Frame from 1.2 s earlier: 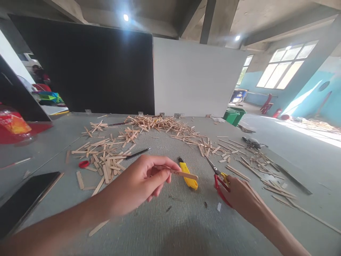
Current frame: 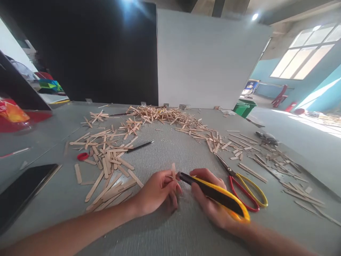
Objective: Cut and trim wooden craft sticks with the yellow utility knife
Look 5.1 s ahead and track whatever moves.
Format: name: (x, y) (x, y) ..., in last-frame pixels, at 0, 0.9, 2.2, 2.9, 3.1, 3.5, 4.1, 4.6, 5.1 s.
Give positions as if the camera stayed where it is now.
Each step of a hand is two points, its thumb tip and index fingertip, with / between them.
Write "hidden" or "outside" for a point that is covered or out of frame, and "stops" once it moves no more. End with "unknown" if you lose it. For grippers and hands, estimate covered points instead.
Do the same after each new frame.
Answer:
yellow utility knife: (216, 194) (213, 200) (213, 185) (211, 174) (214, 179) (215, 180) (215, 181) (216, 182) (214, 176)
left hand: (184, 180)/(180, 180) (186, 185)/(184, 185) (187, 183)/(184, 181) (185, 182)/(184, 180) (185, 184)/(185, 185) (185, 182)/(190, 182) (184, 183)/(190, 183) (184, 182)/(190, 182) (185, 184)/(191, 180)
right hand: (191, 183)/(192, 180) (188, 189)/(183, 181) (190, 176)/(185, 178) (193, 169)/(185, 176) (192, 174)/(185, 174) (192, 173)/(183, 174) (192, 173)/(184, 175) stops

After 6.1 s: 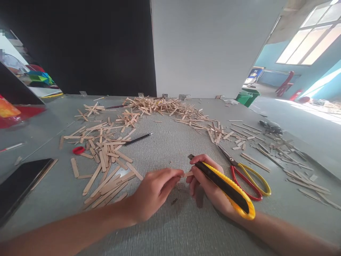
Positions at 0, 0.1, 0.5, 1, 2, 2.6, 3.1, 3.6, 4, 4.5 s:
yellow utility knife: (222, 185) (221, 185) (214, 192) (212, 193) (209, 200) (210, 201) (215, 196) (223, 196) (221, 199) (220, 198)
wooden craft stick: (184, 175) (184, 175) (181, 176) (179, 176) (179, 175) (178, 177) (177, 164) (172, 165) (176, 170) (176, 170)
left hand: (178, 177)/(185, 176) (178, 178)/(186, 177) (176, 177)/(179, 181) (166, 180)/(176, 187) (172, 179)/(177, 180) (169, 177)/(172, 188) (178, 168)/(176, 165) (180, 169)/(174, 171) (183, 177)/(181, 170) (184, 178)/(181, 171)
right hand: (191, 165)/(192, 164) (191, 165)/(192, 165) (187, 170)/(186, 170) (185, 173)/(183, 173) (183, 182)/(183, 176) (182, 182)/(185, 181) (188, 171)/(191, 171) (193, 175)/(186, 168) (187, 182)/(186, 178) (186, 182)/(185, 179)

